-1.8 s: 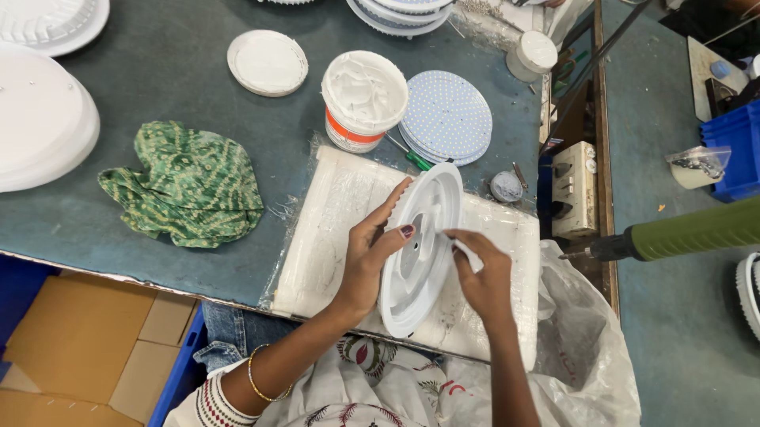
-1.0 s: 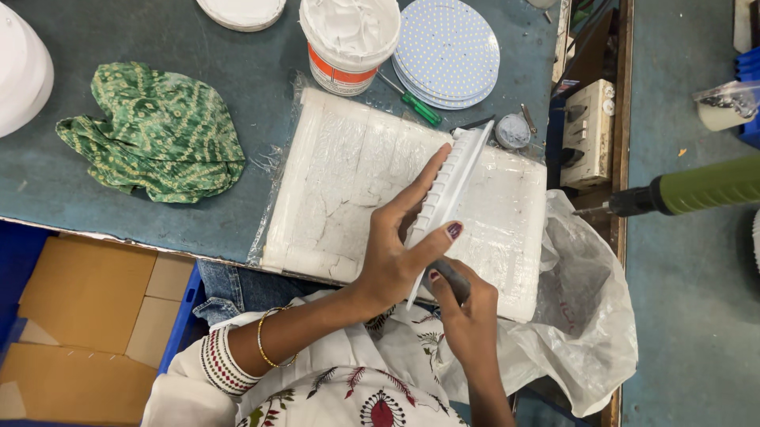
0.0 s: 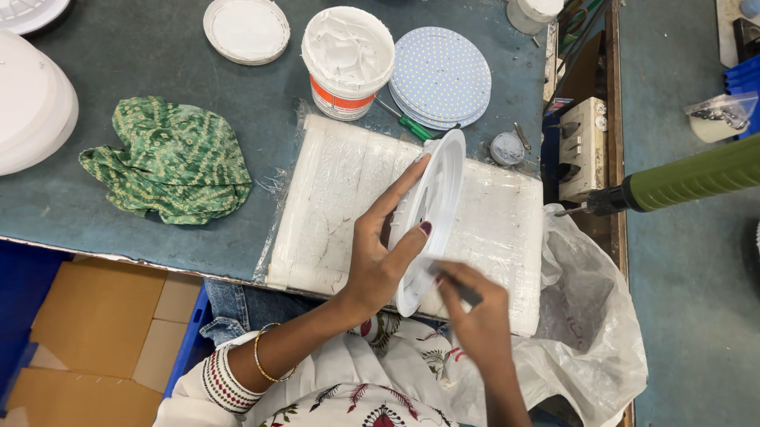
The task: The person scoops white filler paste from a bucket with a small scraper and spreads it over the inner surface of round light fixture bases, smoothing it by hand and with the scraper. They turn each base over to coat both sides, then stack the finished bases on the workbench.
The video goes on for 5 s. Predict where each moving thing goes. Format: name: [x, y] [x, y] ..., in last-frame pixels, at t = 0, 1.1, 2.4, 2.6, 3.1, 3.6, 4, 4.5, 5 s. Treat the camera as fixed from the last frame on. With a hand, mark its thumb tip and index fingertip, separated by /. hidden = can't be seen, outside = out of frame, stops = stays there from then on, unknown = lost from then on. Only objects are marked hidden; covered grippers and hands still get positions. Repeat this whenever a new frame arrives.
white round light fixture base: [430, 223] [430, 225] [426, 224] [430, 222] [433, 223] [427, 210] [422, 220] [397, 221] [403, 228]
small metal scraper: [449, 281] [449, 226] [430, 249] [434, 290] [418, 292] [414, 239] [441, 274] [470, 205] [475, 220]
left hand: [422, 232]/[423, 162] [418, 213]/[419, 158] [399, 213]/[401, 160] [400, 214]/[403, 160] [401, 227]/[405, 168] [391, 207]/[399, 161] [378, 199]/[384, 158] [350, 186]/[346, 156] [459, 125]/[445, 76]
right hand: [441, 277]/[437, 258] [441, 224]/[437, 201] [427, 252]/[421, 230] [424, 284]/[418, 264] [411, 296]/[403, 278] [402, 238]/[402, 205] [431, 272]/[422, 248] [476, 205]/[470, 192] [481, 221]/[474, 207]

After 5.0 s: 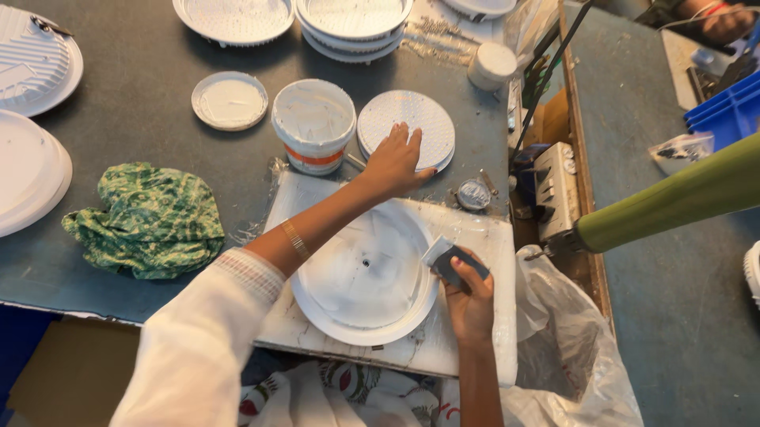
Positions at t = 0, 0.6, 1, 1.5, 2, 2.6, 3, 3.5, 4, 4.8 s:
small metal scraper: [452, 261] [450, 263] [452, 259] [460, 251] [463, 249] [462, 249] [460, 213] [442, 163] [429, 159] [356, 127]
round LED board with metal back: [406, 126] [408, 135] [414, 130] [410, 134] [410, 134] [446, 103] [358, 285] [298, 263] [280, 252] [222, 256]
left hand: [435, 171]/[418, 127] [441, 179]/[427, 169] [435, 164]/[436, 167] [456, 162]/[446, 147] [445, 164]/[446, 159] [435, 72]/[427, 67] [324, 234]/[345, 245] [280, 221]/[363, 208] [278, 215]/[345, 193] [190, 257]/[256, 222]
right hand: [458, 262]/[451, 248] [457, 262]/[447, 249] [459, 259]/[449, 245] [464, 251]/[456, 237] [469, 246]/[462, 236] [467, 246]/[461, 235] [471, 215]/[464, 205] [455, 162]/[442, 154] [439, 156]/[427, 149] [362, 130]/[347, 130]

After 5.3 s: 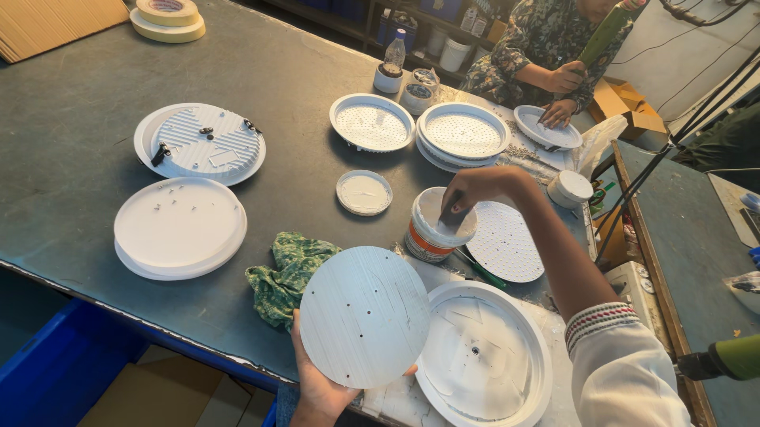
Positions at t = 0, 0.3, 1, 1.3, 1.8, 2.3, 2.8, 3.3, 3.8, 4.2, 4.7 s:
small metal scraper: [454, 212] [454, 205] [456, 207] [452, 206] [452, 203] [426, 260] [424, 280] [485, 265] [466, 294] [437, 347] [462, 287]
round LED board with metal back: [363, 317] [376, 319] [373, 319] [382, 322] [381, 316] [406, 303] [416, 299] [426, 302] [433, 301] stops
left hand: [294, 317]/[346, 296] [306, 315]/[357, 296] [304, 317]/[354, 299] [314, 316]/[365, 295] [315, 311]/[365, 289] [347, 297]/[399, 282] [363, 298]/[411, 285] [387, 305]/[422, 301] [405, 301]/[431, 302] [398, 282]/[431, 282] [413, 288]/[437, 291]
right hand: [457, 214]/[442, 211] [463, 202]/[449, 199] [461, 207]/[450, 197] [450, 211]/[439, 197] [444, 201]/[453, 182] [439, 288]/[428, 248] [437, 340]/[422, 285] [480, 264]/[474, 263] [460, 301]/[460, 276] [443, 352]/[432, 324] [461, 293]/[458, 268]

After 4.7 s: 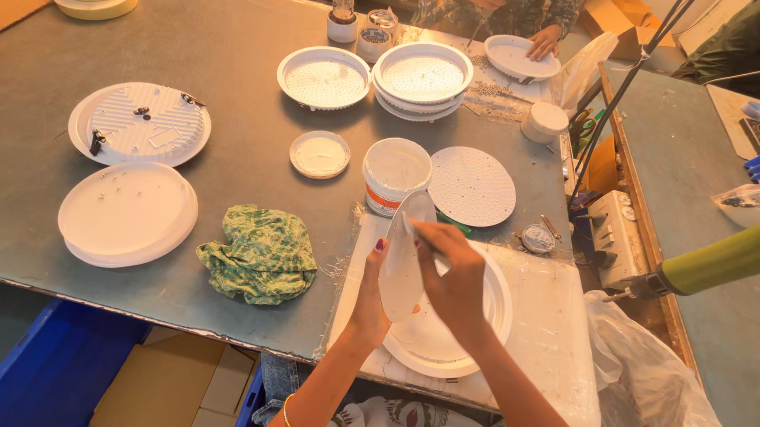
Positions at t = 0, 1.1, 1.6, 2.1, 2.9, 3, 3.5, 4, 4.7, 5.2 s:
small metal scraper: [423, 240] [429, 260] [442, 291] [456, 307] [436, 284] [434, 301] [427, 253] [455, 257] [458, 272] [430, 288]
round LED board with metal back: [406, 255] [393, 266] [412, 259] [439, 242] [408, 249] [414, 252] [410, 256] [409, 257] [408, 256] [404, 246]
left hand: [376, 246]/[407, 245] [340, 242]/[388, 236] [374, 259]/[413, 254] [432, 293]/[436, 228] [380, 282]/[397, 250] [385, 279]/[402, 248] [379, 276]/[407, 259] [371, 273]/[399, 254] [363, 266]/[403, 248] [361, 254]/[397, 234]
right hand: [423, 246]/[417, 221] [448, 271]/[425, 250] [442, 299]/[437, 274] [435, 305]/[432, 306] [424, 285]/[423, 268] [423, 304]/[421, 283] [425, 259]/[420, 232] [445, 262]/[438, 238] [451, 276]/[441, 253] [424, 294]/[409, 269]

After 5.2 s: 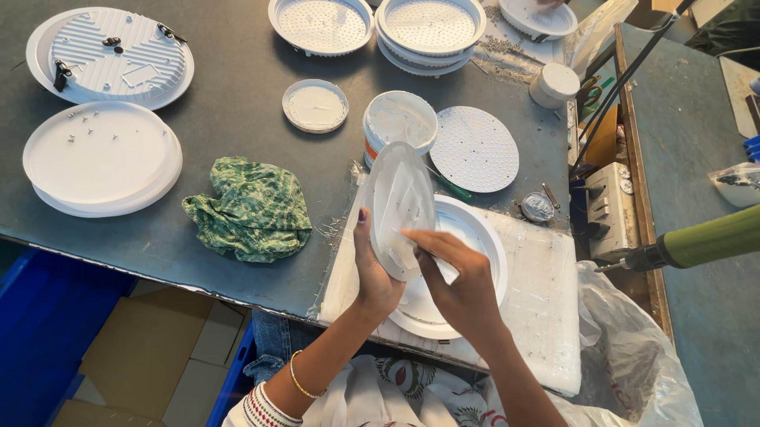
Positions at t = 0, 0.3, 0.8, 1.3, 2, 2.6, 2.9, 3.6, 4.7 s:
white round light fixture base: [451, 255] [451, 255] [451, 255] [451, 255] [451, 255] [451, 255] [451, 255] [438, 263] [313, 1]
small metal scraper: [427, 254] [404, 278] [413, 202] [434, 197] [399, 251] [553, 271] [548, 280] [545, 280] [527, 286]
round LED board with metal back: [401, 211] [394, 211] [394, 223] [397, 226] [371, 210] [442, 254] [427, 266] [429, 263] outside
left hand: [358, 217]/[395, 198] [346, 205]/[395, 191] [357, 215]/[398, 202] [348, 216]/[394, 206] [305, 201]/[357, 177] [434, 323]/[447, 249] [433, 339]/[447, 284] [373, 275]/[364, 241] [294, 8]/[261, 8]
right hand: [421, 259]/[407, 234] [421, 282]/[391, 256] [410, 199]/[404, 174] [438, 210]/[420, 178] [405, 275]/[394, 241] [556, 276]/[553, 271] [552, 285]/[548, 279] [552, 280]/[547, 272] [532, 289]/[527, 283]

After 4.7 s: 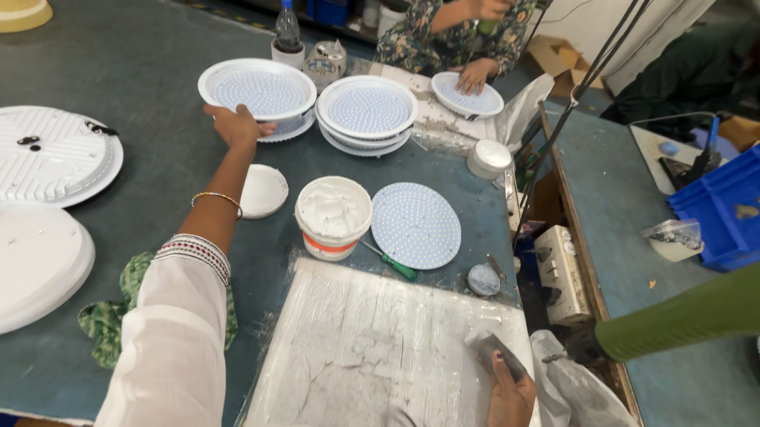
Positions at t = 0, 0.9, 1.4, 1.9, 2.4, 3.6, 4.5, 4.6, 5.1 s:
small metal scraper: [494, 353] [496, 347] [504, 329] [431, 293] [313, 292] [359, 348] [250, 351] [248, 351] [252, 356]
green patterned cloth: [119, 313] [119, 313] [169, 313] [130, 360] [33, 345] hidden hidden hidden hidden
left hand: [241, 96]/[208, 97] [240, 104]/[244, 111] [232, 298]/[224, 270] [217, 284]/[205, 300] [168, 302]/[158, 311] [349, 385]/[356, 371] unknown
right hand: [499, 357]/[495, 350] [499, 349]/[494, 338] [508, 326]/[505, 313] [463, 295]/[444, 285] [325, 289]/[318, 282] [383, 394]/[372, 368] outside outside outside

